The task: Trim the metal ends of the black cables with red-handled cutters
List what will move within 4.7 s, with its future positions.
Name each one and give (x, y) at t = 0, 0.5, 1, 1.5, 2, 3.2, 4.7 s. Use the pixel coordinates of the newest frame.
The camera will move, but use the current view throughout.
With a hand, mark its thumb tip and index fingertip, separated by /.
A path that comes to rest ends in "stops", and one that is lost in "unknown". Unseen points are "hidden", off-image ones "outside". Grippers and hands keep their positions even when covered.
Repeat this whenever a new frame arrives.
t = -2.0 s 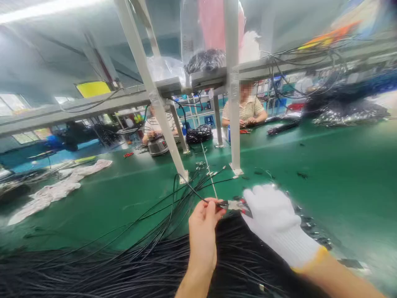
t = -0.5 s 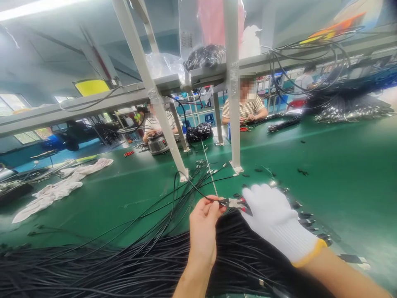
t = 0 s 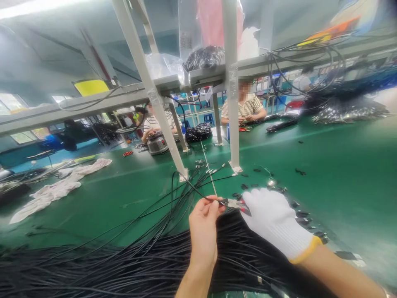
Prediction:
black cable with metal end: (203, 196) (202, 197) (201, 200) (200, 194) (204, 195) (215, 197) (213, 196)
right hand: (241, 206)/(250, 208) (242, 207)/(251, 209) (240, 208)/(250, 213) (239, 208)/(250, 212) (241, 211)/(246, 211) (246, 206)/(244, 194) (247, 204)/(244, 191)

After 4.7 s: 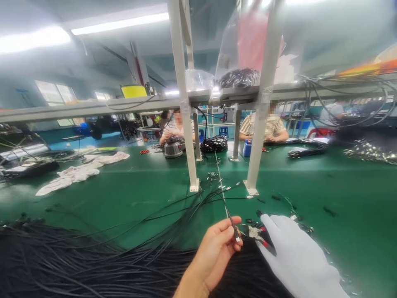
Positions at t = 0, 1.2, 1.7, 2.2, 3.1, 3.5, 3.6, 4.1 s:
red-handled cutters: (259, 234) (258, 238) (260, 237) (259, 237) (261, 240) (262, 242) stops
black cable with metal end: (230, 219) (232, 219) (233, 219) (233, 220) (238, 224) (238, 224) (239, 227) (239, 230)
left hand: (241, 230)/(242, 222) (239, 227)/(242, 219) (241, 227)/(243, 219) (243, 228)/(244, 220) (249, 233)/(249, 228) (249, 234)/(250, 232) (250, 236)/(251, 234) (254, 240)/(253, 243)
right hand: (267, 238)/(264, 221) (270, 240)/(262, 216) (272, 238)/(263, 214) (271, 238)/(264, 215) (273, 239)/(262, 216) (271, 243)/(266, 227) (271, 243)/(268, 227) (269, 245)/(270, 231)

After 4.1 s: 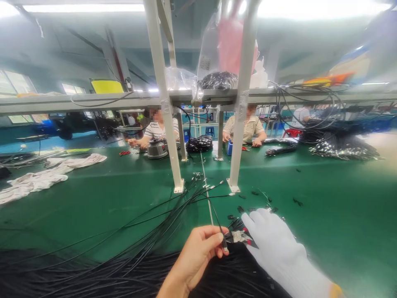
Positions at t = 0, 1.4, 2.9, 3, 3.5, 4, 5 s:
red-handled cutters: (243, 237) (242, 235) (236, 236) (237, 235) (235, 237) (240, 235) (228, 232)
black cable with metal end: (220, 226) (204, 217) (202, 217) (203, 217) (202, 219) (207, 218) (196, 224)
left hand: (232, 235)/(233, 237) (214, 223)/(214, 223) (218, 223)/(217, 225) (218, 223)/(216, 225) (215, 221)/(212, 229) (220, 226)/(218, 223) (213, 232)/(214, 223)
right hand: (248, 236)/(248, 223) (242, 236)/(244, 224) (238, 235)/(247, 241) (238, 235)/(247, 240) (236, 234)/(247, 238) (241, 234)/(249, 240) (234, 234)/(240, 234)

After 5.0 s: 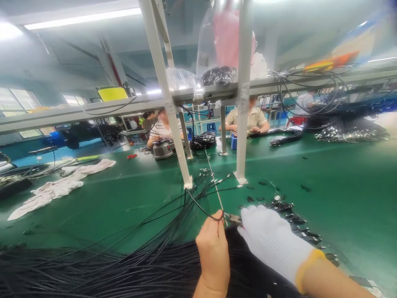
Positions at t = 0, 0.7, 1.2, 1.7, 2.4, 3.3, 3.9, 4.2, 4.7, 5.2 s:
red-handled cutters: (239, 220) (237, 221) (242, 222) (281, 181) (249, 183) (239, 220) (241, 220) (243, 221) (253, 225) (248, 217)
black cable with metal end: (208, 214) (207, 217) (209, 214) (210, 208) (209, 208) (215, 211) (215, 212) (216, 212) (230, 212) (229, 208)
left hand: (224, 221)/(226, 212) (218, 219)/(224, 212) (225, 214)/(228, 211) (219, 206)/(221, 210) (217, 206)/(219, 209) (221, 208)/(222, 217) (225, 209)/(226, 220) (222, 208)/(228, 219) (232, 222)/(230, 238) (235, 211)/(231, 231)
right hand: (245, 221)/(251, 221) (251, 228)/(249, 226) (245, 222)/(250, 227) (262, 178)/(260, 181) (239, 185)/(240, 192) (247, 216)/(242, 213) (250, 219)/(245, 216) (251, 221)/(250, 220) (246, 227)/(266, 237) (242, 225)/(261, 243)

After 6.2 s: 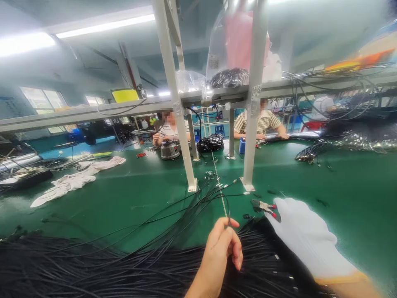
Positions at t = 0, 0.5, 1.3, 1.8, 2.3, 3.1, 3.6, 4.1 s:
red-handled cutters: (269, 209) (260, 217) (254, 230) (257, 238) (257, 245) (246, 247) (245, 249) (243, 245)
black cable with metal end: (229, 217) (225, 218) (212, 214) (216, 215) (214, 215) (213, 214) (213, 217) (212, 226)
left hand: (235, 225)/(239, 228) (235, 225)/(238, 227) (224, 217)/(224, 217) (228, 219)/(229, 219) (228, 223)/(229, 221) (222, 216)/(215, 208) (220, 215)/(227, 225) (219, 214)/(221, 228)
right hand: (271, 213)/(279, 218) (264, 217)/(270, 219) (254, 233)/(262, 241) (252, 238)/(267, 251) (255, 248)/(275, 261) (237, 264)/(245, 288) (240, 255)/(256, 276) (240, 245)/(254, 254)

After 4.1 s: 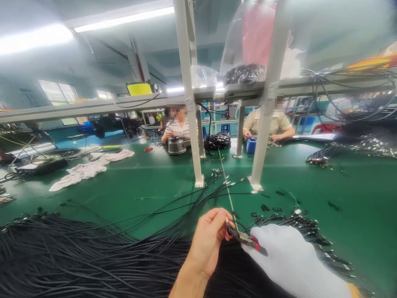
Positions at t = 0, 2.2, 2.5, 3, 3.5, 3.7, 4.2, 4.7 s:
red-handled cutters: (251, 241) (289, 209) (269, 212) (262, 226) (286, 212) (281, 217) stops
black cable with metal end: (223, 219) (225, 209) (234, 214) (230, 210) (230, 217) (238, 223) (238, 221) (237, 220)
left hand: (231, 208)/(232, 222) (230, 210)/(229, 215) (241, 214)/(239, 223) (236, 209)/(235, 216) (254, 227)/(252, 235) (265, 240)/(266, 249) (262, 239)/(257, 244) (265, 238)/(261, 243)
right hand: (248, 241)/(263, 250) (288, 211)/(298, 222) (269, 215)/(278, 220) (265, 230)/(263, 223) (268, 210)/(273, 222) (260, 222)/(265, 230) (263, 221)/(260, 228) (263, 220)/(260, 225)

